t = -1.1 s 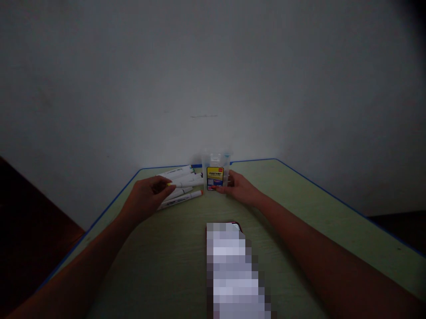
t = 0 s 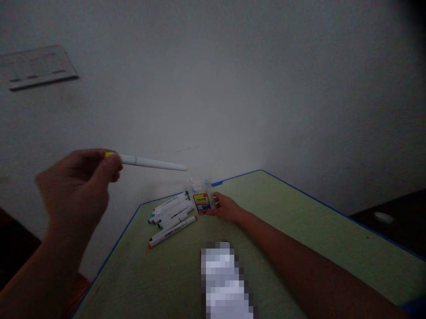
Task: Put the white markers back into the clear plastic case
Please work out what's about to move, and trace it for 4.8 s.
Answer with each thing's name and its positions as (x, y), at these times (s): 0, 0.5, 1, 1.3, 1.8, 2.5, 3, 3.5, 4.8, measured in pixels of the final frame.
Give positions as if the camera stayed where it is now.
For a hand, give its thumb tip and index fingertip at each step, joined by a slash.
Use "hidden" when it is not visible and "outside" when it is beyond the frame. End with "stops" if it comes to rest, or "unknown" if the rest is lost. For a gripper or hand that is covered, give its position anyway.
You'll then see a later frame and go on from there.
white marker with yellow ends: (146, 162) (190, 179) (193, 196) stops
white marker with orange ends: (173, 231) (173, 231) (173, 231) (173, 231) (173, 230) (161, 169) (178, 164) (161, 187) (177, 201)
white marker with dark ends: hidden hidden hidden hidden hidden (168, 227) (168, 227) (168, 227) (162, 184)
left hand: (117, 158)/(116, 156) (190, 166)/(186, 169) (195, 180)/(191, 186) (176, 206)/(173, 207) (165, 239)/(163, 244) (163, 168)/(158, 163) (181, 161)/(173, 149) (160, 181)/(153, 177) (156, 185)/(151, 180)

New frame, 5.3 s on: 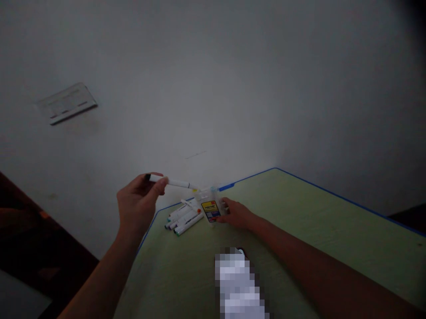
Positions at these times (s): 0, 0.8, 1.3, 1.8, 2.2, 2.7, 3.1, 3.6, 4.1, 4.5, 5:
white marker with dark ends: (169, 182) (197, 192) hidden hidden hidden hidden hidden hidden (188, 184) (156, 217) (191, 236)
left hand: (168, 180)/(164, 178) (201, 187)/(201, 188) (198, 220)/(194, 209) (200, 232)/(201, 221) (192, 224)/(192, 211) (213, 192)/(210, 191) (216, 197)/(212, 196) (216, 200)/(212, 204) (183, 175)/(182, 173) (147, 218)/(145, 217) (189, 242)/(190, 239)

